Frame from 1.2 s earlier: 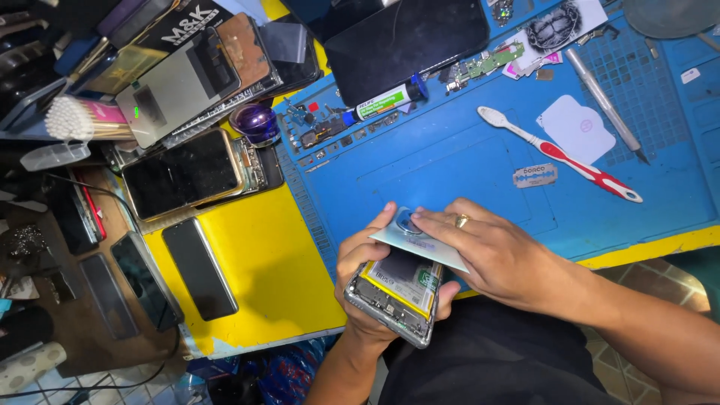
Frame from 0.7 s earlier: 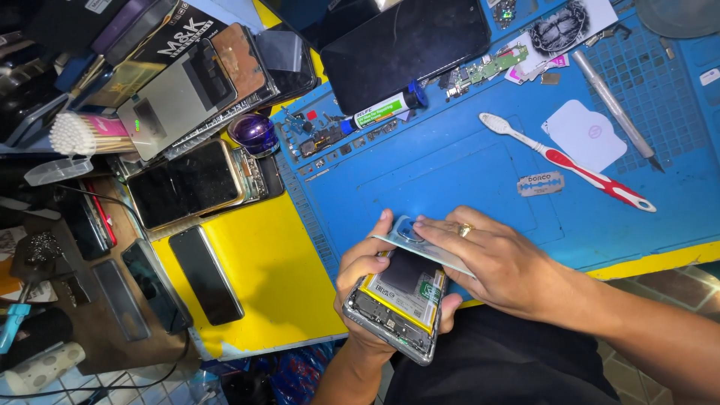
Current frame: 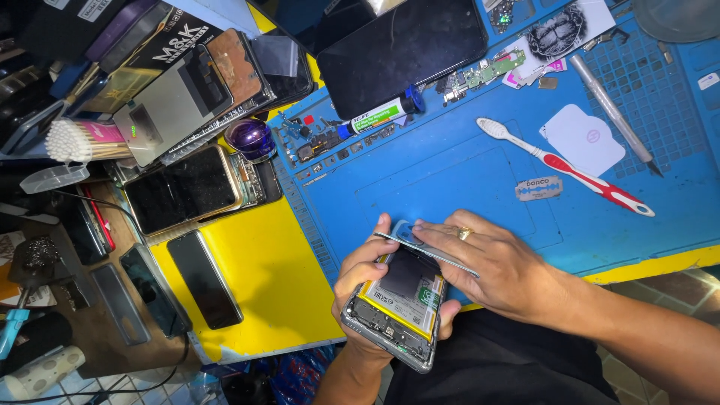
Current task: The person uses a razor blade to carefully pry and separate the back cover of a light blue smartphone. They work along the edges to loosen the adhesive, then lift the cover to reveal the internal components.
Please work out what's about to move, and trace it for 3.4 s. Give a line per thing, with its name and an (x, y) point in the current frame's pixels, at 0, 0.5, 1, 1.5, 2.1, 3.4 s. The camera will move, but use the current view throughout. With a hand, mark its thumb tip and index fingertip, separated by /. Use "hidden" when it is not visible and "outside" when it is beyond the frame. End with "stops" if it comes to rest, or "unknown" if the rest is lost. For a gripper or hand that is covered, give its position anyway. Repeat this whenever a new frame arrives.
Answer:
opened smartphone body with exposed battery: (398, 303) (398, 305) (395, 306) (397, 304) (392, 332) (383, 341)
light blue phone back cover: (425, 249) (428, 248) (429, 246) (429, 238) (425, 304) (434, 301)
left hand: (457, 310)/(384, 271) (455, 314)/(383, 272) (455, 313)/(383, 274) (454, 314)/(383, 273) (412, 303)/(394, 304) (429, 326)/(388, 285)
right hand: (436, 258)/(418, 229) (437, 257)/(418, 230) (438, 258)/(416, 229) (441, 257)/(416, 227) (428, 271)/(425, 223) (421, 306)/(416, 229)

